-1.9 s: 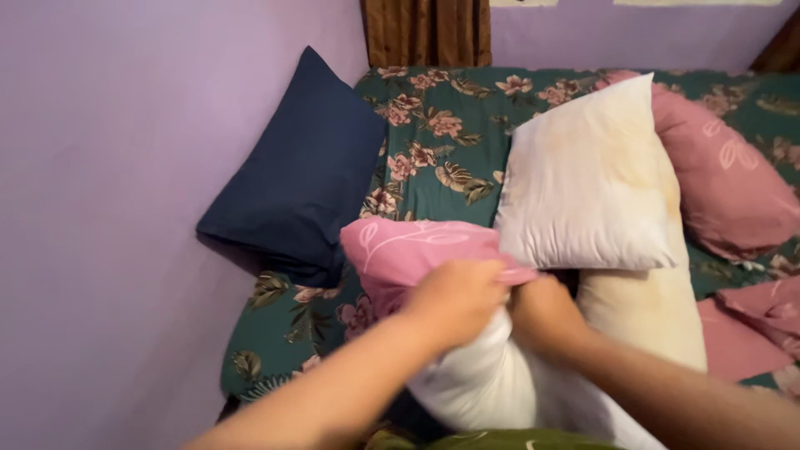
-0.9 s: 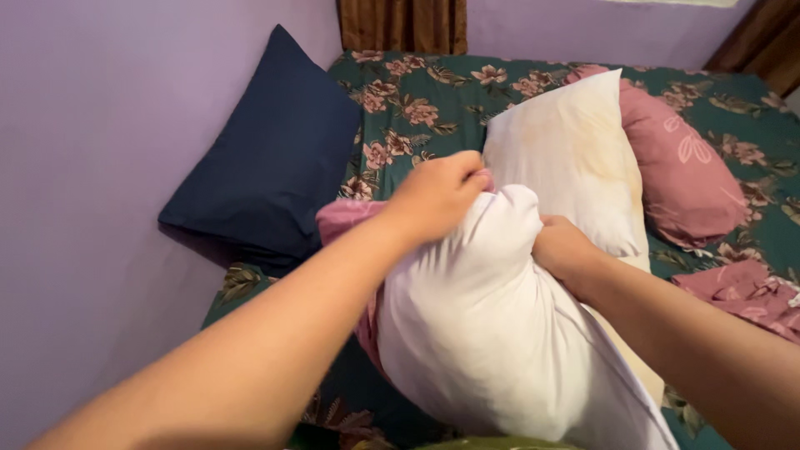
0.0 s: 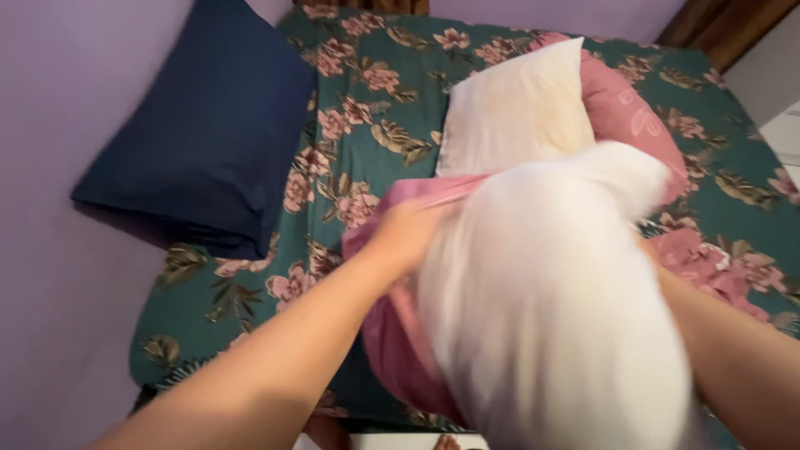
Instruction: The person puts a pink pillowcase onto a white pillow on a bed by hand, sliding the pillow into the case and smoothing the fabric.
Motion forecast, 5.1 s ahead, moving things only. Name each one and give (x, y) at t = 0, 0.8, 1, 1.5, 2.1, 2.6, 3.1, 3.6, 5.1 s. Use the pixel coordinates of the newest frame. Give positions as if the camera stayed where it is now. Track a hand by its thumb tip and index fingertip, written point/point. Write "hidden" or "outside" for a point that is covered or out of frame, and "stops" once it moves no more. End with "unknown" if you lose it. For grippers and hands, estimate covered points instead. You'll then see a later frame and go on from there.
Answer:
white pillow: (556, 306) (578, 296) (576, 290) (434, 233) (452, 229) (462, 208) (499, 173) (486, 201) (412, 282)
pink pillowcase with leaf print: (394, 312) (445, 341) (446, 320) (389, 338) (436, 351) (426, 343) (404, 306) (417, 334) (421, 371)
left hand: (440, 208)/(437, 216) (560, 246)/(495, 207) (544, 271)/(507, 228) (406, 201)/(388, 199) (408, 282)/(395, 309) (424, 257)/(433, 270) (468, 135)/(473, 153) (428, 196)/(389, 178) (289, 382)/(297, 344)
right hand: (568, 213)/(533, 223) (589, 181)/(556, 191) (592, 178)/(561, 188) (513, 261)/(502, 233) (487, 202)/(478, 201) (481, 221)/(470, 203) (513, 161)/(494, 175) (431, 221)/(427, 230) (491, 221)/(486, 223)

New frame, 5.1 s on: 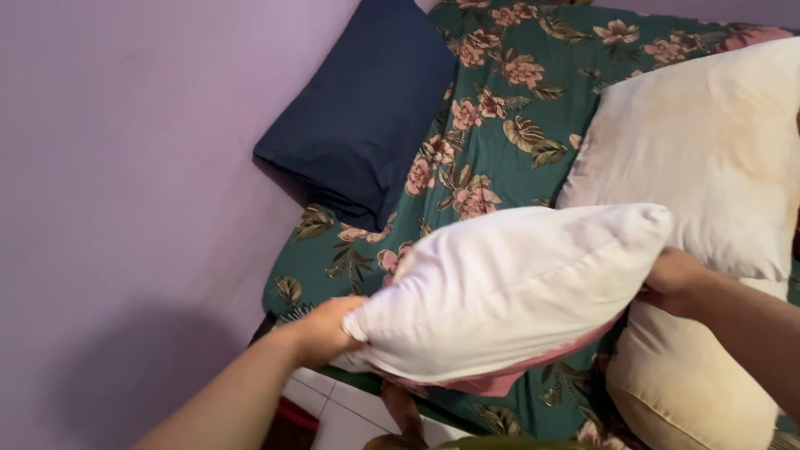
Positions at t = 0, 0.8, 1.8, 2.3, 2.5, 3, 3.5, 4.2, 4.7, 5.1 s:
white pillow: (506, 290) (527, 226) (526, 183) (540, 125) (522, 159) (570, 94) (523, 134) (507, 156) (510, 207) (519, 230)
pink pillowcase with leaf print: (494, 379) (500, 343) (483, 291) (498, 277) (483, 274) (509, 254) (495, 261) (481, 270) (448, 283) (436, 296)
left hand: (372, 342)/(386, 312) (367, 229)/(378, 230) (350, 136)/(342, 152) (358, 65)/(351, 89) (350, 82)/(352, 105) (356, 5)/(349, 34) (354, 9)/(347, 55) (358, 33)/(354, 74) (394, 109)/(390, 144) (376, 135)/(384, 171)
right hand: (610, 252)/(601, 253) (694, 200)/(688, 188) (775, 125)/(794, 133) outside outside outside outside (792, 94)/(782, 109) (510, 300)/(500, 265) (510, 347)/(504, 334)

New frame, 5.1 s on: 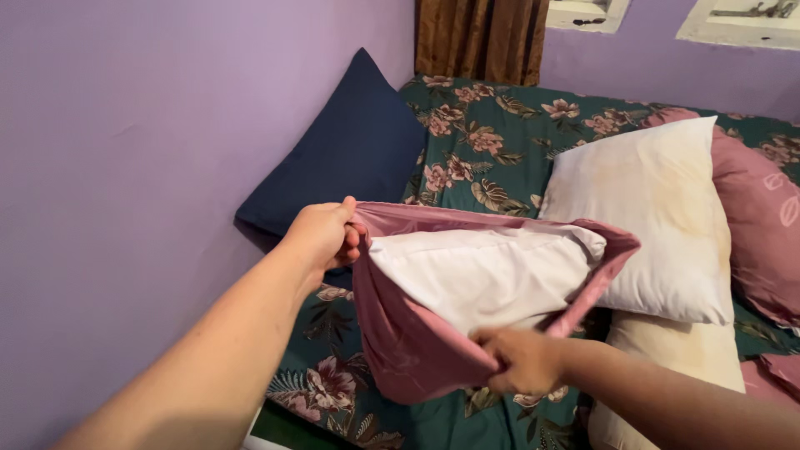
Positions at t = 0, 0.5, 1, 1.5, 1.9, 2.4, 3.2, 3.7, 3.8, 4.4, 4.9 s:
white pillow: (488, 273) (496, 287) (489, 262) (552, 274) (464, 298) (422, 391) (450, 294) (396, 288) (385, 280) hidden hidden
pink pillowcase with leaf print: (419, 344) (416, 349) (434, 344) (473, 350) (460, 349) (486, 394) (491, 360) (494, 335) (489, 325) (473, 343) (475, 353)
left hand: (350, 198)/(360, 230) (355, 208)/(369, 234) (396, 273)/(417, 250) (434, 344)/(435, 317) (371, 326)/(357, 322) (532, 341)/(508, 350) (471, 341)/(486, 324) (481, 289)/(476, 290) (470, 281)/(466, 284) (408, 279)/(401, 280) (419, 305)/(407, 279)
right hand: (494, 387)/(487, 375) (472, 357)/(475, 368) (444, 321)/(438, 324) (482, 321)/(485, 317) (564, 319)/(565, 316) (557, 287)/(556, 291) (509, 300)/(489, 290) (465, 291)/(435, 268) (450, 284)/(415, 258) (479, 312)/(454, 306) (484, 292)/(478, 308)

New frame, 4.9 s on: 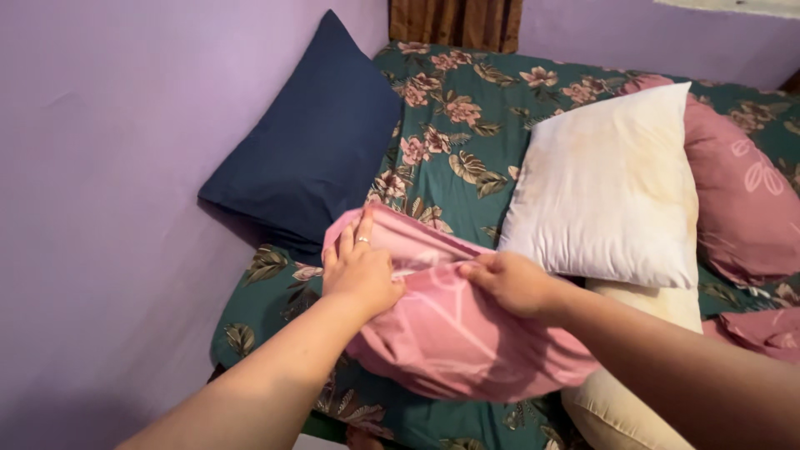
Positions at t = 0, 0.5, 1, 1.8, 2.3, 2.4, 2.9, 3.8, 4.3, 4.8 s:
pink pillowcase with leaf print: (456, 331) (455, 353) (479, 349) (435, 277) (392, 265) (387, 259) (450, 260) (492, 242) (480, 334) (458, 388)
left hand: (400, 285)/(387, 259) (419, 255)/(416, 256) (495, 286)/(491, 266) (371, 262)/(386, 244) (312, 249)/(315, 248) (286, 227)/(295, 226) (424, 232)/(392, 172) (315, 235)/(267, 180) (426, 271)/(393, 206) (427, 250)/(416, 250)
right hand: (465, 270)/(460, 286) (479, 301)/(495, 312) (519, 262)/(523, 258) (525, 260)/(586, 209) (461, 235)/(462, 221) (454, 207)/(452, 195) (433, 182)/(452, 160) (545, 178)/(549, 172) (508, 323)/(487, 306) (492, 378)/(476, 362)

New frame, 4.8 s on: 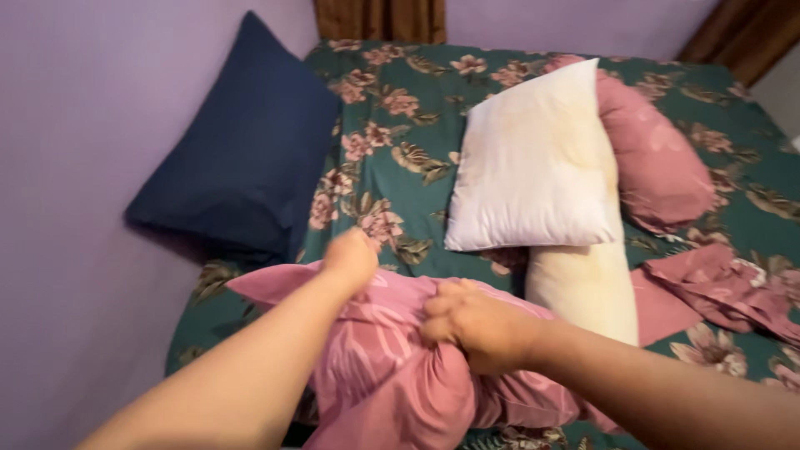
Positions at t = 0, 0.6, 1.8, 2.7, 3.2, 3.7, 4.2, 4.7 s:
pink pillowcase with leaf print: (419, 369) (434, 227) (361, 247) (343, 256) (324, 254) (345, 255) (320, 265) (330, 176)
left hand: (377, 241)/(368, 243) (305, 166)/(375, 175) (275, 258)/(249, 276) (326, 275)/(271, 244) (296, 284)/(243, 229) (314, 256)/(255, 199) (295, 228)/(274, 221) (273, 212)/(272, 182)
right hand: (445, 353)/(428, 340) (462, 214)/(459, 198) (451, 187)/(448, 192) (418, 247)/(419, 257) (391, 179)/(390, 183) (422, 226)/(425, 229) (424, 246)/(429, 254) (392, 177)/(376, 190)

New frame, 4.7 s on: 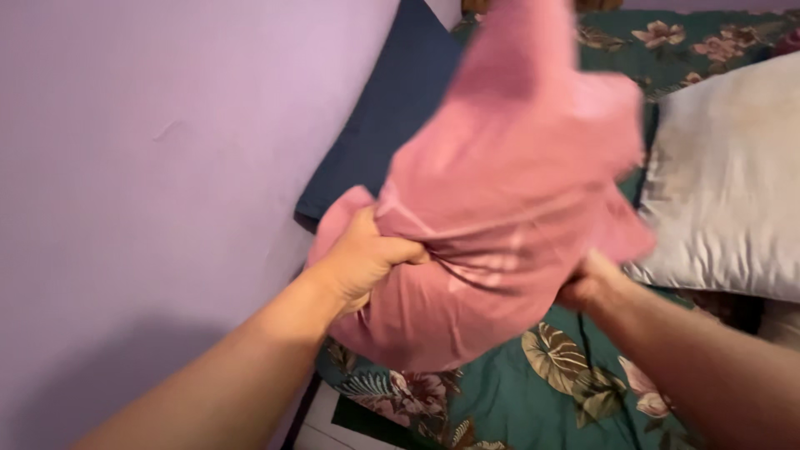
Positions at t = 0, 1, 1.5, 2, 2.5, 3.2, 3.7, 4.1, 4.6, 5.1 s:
pink pillowcase with leaf print: (481, 212) (561, 295) (540, 316) (534, 286) (509, 300) (512, 293) (535, 219) (533, 244) (533, 282) (510, 288)
left hand: (425, 252)/(426, 216) (525, 228)/(524, 209) (463, 207)/(465, 223) (356, 141)/(341, 172) (358, 235)/(373, 234) (360, 217)/(361, 225) (306, 51)/(320, 62) (345, 100)/(350, 98) (367, 154)/(367, 164) (375, 181)/(372, 190)
right hand: (546, 221)/(519, 230) (653, 356)/(641, 354) (768, 287)/(735, 295) outside/(783, 235) (681, 293)/(684, 314) (718, 243)/(707, 249) outside outside outside (543, 337)/(531, 231)

